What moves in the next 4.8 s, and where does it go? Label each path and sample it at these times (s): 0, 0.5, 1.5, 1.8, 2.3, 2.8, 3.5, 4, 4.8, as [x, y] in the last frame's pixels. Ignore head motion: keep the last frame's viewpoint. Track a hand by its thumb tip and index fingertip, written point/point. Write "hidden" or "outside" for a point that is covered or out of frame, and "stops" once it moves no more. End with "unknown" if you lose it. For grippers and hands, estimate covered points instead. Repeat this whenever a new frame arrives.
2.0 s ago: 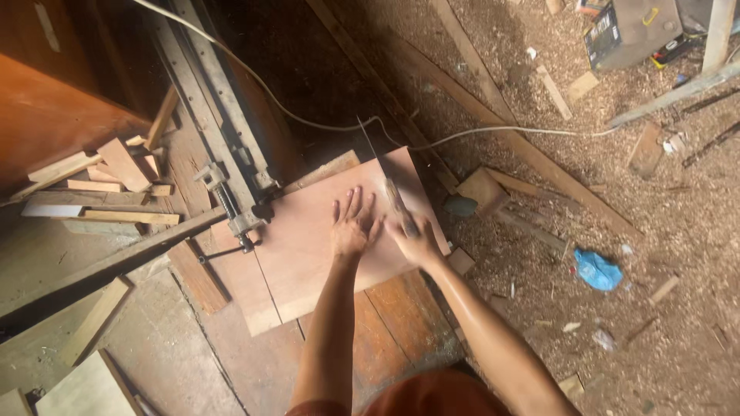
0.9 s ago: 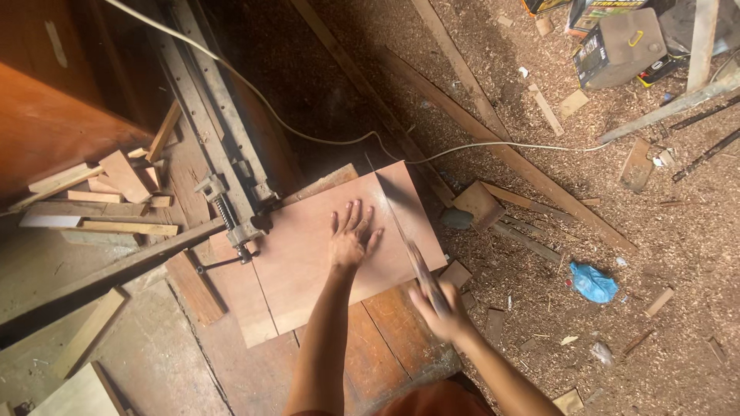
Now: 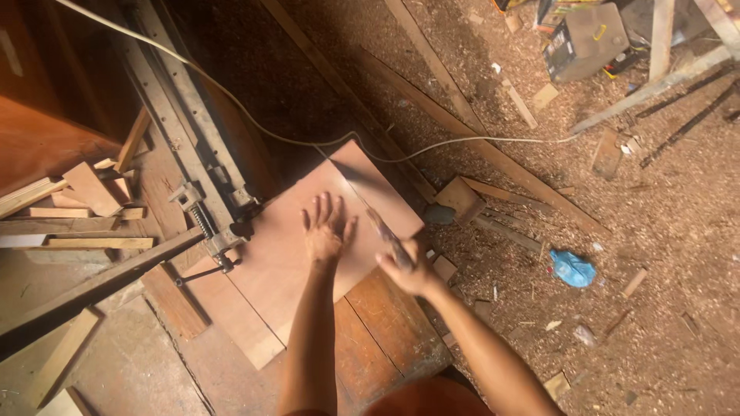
hand saw with wooden handle: [372, 216] [403, 247] [433, 280] [433, 274] [430, 266] [427, 270] [395, 238] [415, 257] [398, 238]
pinkish plywood board with marked lines: [305, 251] [325, 269] [349, 307] [354, 309] [358, 308] [357, 310] [358, 318] [355, 312] [354, 312]
left hand: [356, 220]/[340, 196] [377, 252]/[366, 223] [403, 284]/[385, 258] [406, 289]/[387, 265] [402, 283]/[382, 263] [385, 268]/[364, 247] [396, 275]/[375, 249] [396, 276]/[376, 250] [395, 270]/[373, 245]
right hand: [380, 255]/[399, 268] [405, 292]/[421, 305] [439, 321]/[452, 328] [444, 309]/[457, 321] [439, 305]/[448, 308] [438, 305]/[448, 312] [397, 259]/[403, 263] [424, 283]/[429, 290] [407, 265]/[413, 271]

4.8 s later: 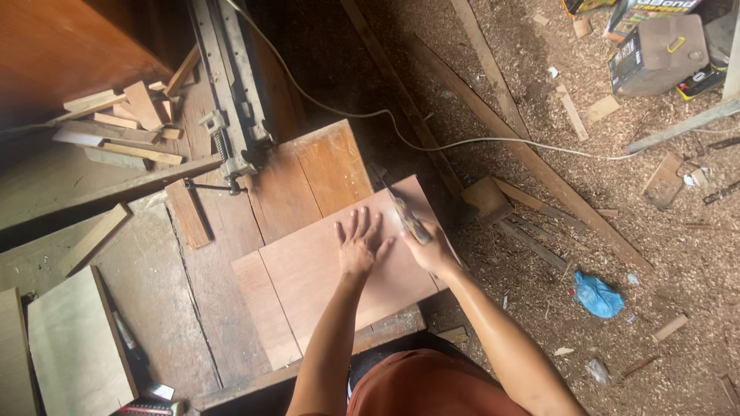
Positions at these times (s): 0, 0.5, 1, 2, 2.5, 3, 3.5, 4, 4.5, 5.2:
hand saw with wooden handle: [400, 206] [430, 251] [412, 237] [417, 244] [408, 205] [414, 226] [435, 260] [403, 205] [408, 208] [421, 232]
pinkish plywood board with marked lines: [345, 272] [344, 271] [341, 272] [342, 257] [347, 257] [343, 258] [344, 263] [344, 260] stops
right hand: [403, 233]/[409, 242] [441, 292]/[442, 298] [419, 273]/[421, 281] [419, 292]/[425, 297] [406, 230]/[413, 239] [417, 262]/[422, 267] [442, 300]/[440, 283] [402, 233]/[408, 238] [412, 233]/[410, 243] [427, 273]/[426, 264]

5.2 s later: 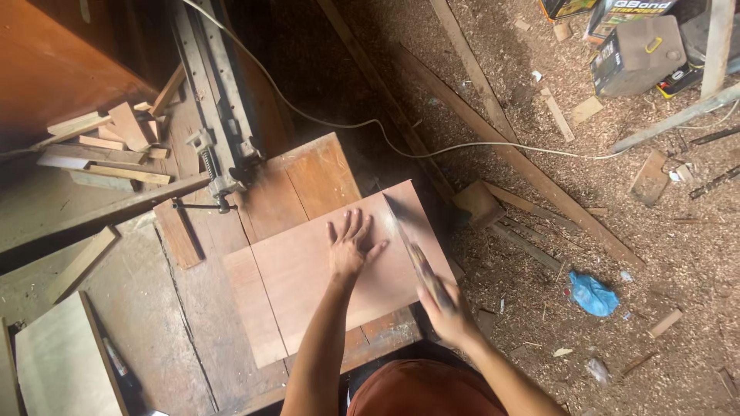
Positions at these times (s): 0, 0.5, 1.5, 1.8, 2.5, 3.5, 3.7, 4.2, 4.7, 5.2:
hand saw with wooden handle: [414, 248] [412, 251] [426, 286] [389, 212] [403, 227] [414, 267] [417, 262] stops
left hand: [387, 246]/[368, 217] [385, 243]/[366, 216] [385, 245]/[364, 218] [386, 245]/[366, 217] [386, 242]/[369, 216] [370, 235]/[372, 238] [374, 240]/[373, 255] [373, 280]/[357, 248] [352, 267]/[351, 265] [380, 245]/[368, 220]
right hand: [421, 289]/[420, 280] [412, 292]/[410, 280] [436, 338]/[432, 312] [389, 237]/[396, 247] [408, 254]/[405, 228] [415, 312]/[425, 320] [418, 304]/[430, 312] stops

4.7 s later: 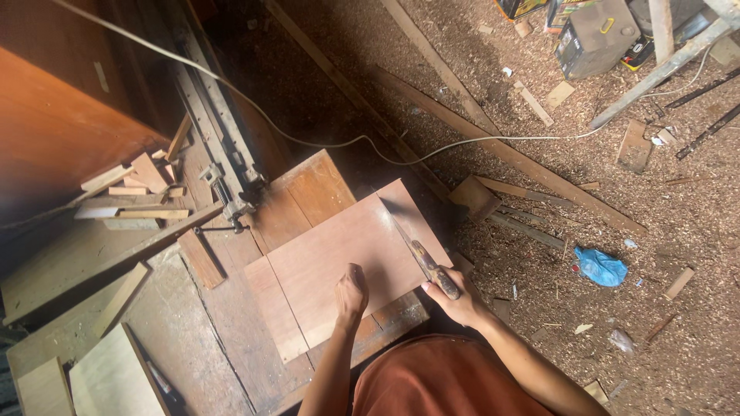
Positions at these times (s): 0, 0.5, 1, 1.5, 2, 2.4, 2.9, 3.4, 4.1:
hand saw with wooden handle: [416, 246] [415, 250] [383, 208] [408, 245] [398, 237] [394, 225] [408, 252] [379, 204] [392, 228]
left hand: [360, 271]/[358, 270] [382, 245]/[367, 224] [387, 248]/[374, 223] [386, 247]/[373, 225] [386, 247]/[370, 225] [385, 246]/[371, 222] [386, 244]/[371, 222] [384, 244]/[371, 221] [384, 249]/[370, 227]
right hand: [425, 285]/[436, 291] [425, 286]/[433, 293] [383, 228]/[388, 233] [418, 278]/[419, 282] [397, 271]/[406, 274] [400, 254]/[404, 255] [415, 295]/[424, 298] [383, 226]/[386, 226] [392, 247]/[394, 243]

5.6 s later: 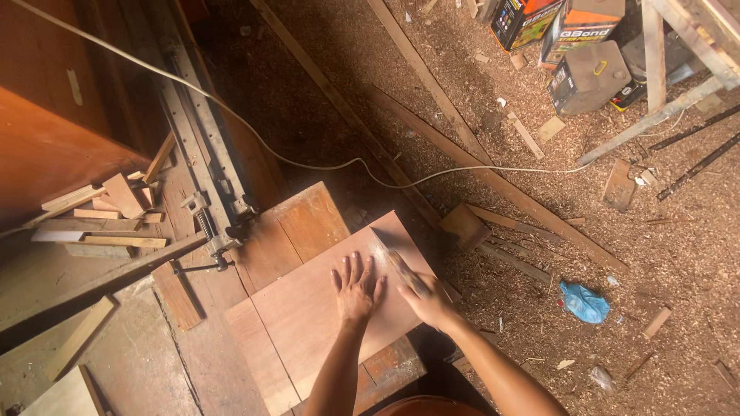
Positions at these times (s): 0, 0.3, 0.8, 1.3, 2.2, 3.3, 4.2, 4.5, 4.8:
hand saw with wooden handle: [394, 258] [392, 261] [377, 255] [412, 291] [414, 293] [417, 282] [389, 252] [419, 296] [404, 261]
left hand: [383, 277]/[369, 254] [381, 280]/[368, 257] [377, 276]/[362, 255] [378, 278]/[364, 255] [379, 279]/[367, 257] [398, 284]/[382, 258] [385, 276]/[369, 250] stops
right hand: [401, 286]/[408, 292] [385, 283]/[391, 262] [384, 288]/[388, 290] [424, 336]/[435, 346] [428, 336]/[425, 331] [415, 318]/[423, 325] [386, 272]/[393, 277] [431, 337]/[431, 337] [412, 291]/[419, 300]

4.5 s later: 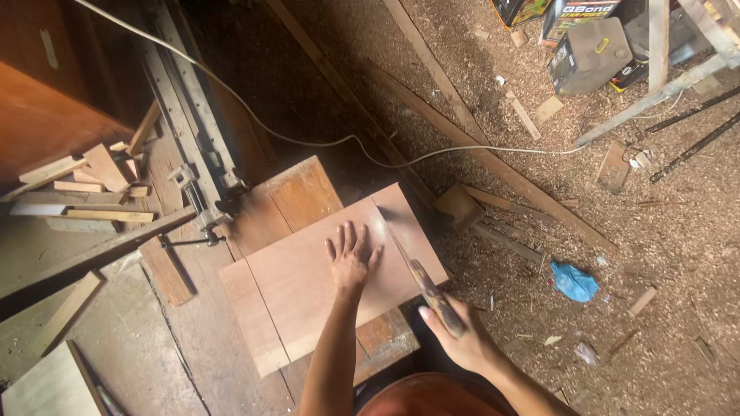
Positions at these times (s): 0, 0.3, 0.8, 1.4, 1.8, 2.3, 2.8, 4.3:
hand saw with wooden handle: [415, 266] [400, 233] [423, 280] [406, 258] [399, 262] [413, 253] [374, 211] [411, 239]
pinkish plywood board with marked lines: [332, 277] [330, 273] [329, 280] [332, 276] [330, 276] [328, 271] [326, 273] [340, 260]
left hand: [380, 244]/[362, 220] [379, 247]/[362, 221] [379, 249]/[361, 226] [380, 249]/[362, 225] [376, 243]/[357, 220] [376, 248]/[360, 222] [375, 249]/[359, 224] [386, 283]/[378, 273]
right hand: [425, 306]/[425, 306] [407, 263]/[413, 272] [433, 326]/[435, 329] [412, 299]/[410, 284] [408, 310]/[412, 309] [424, 295]/[427, 300] [375, 234]/[380, 237] [416, 284]/[423, 285]

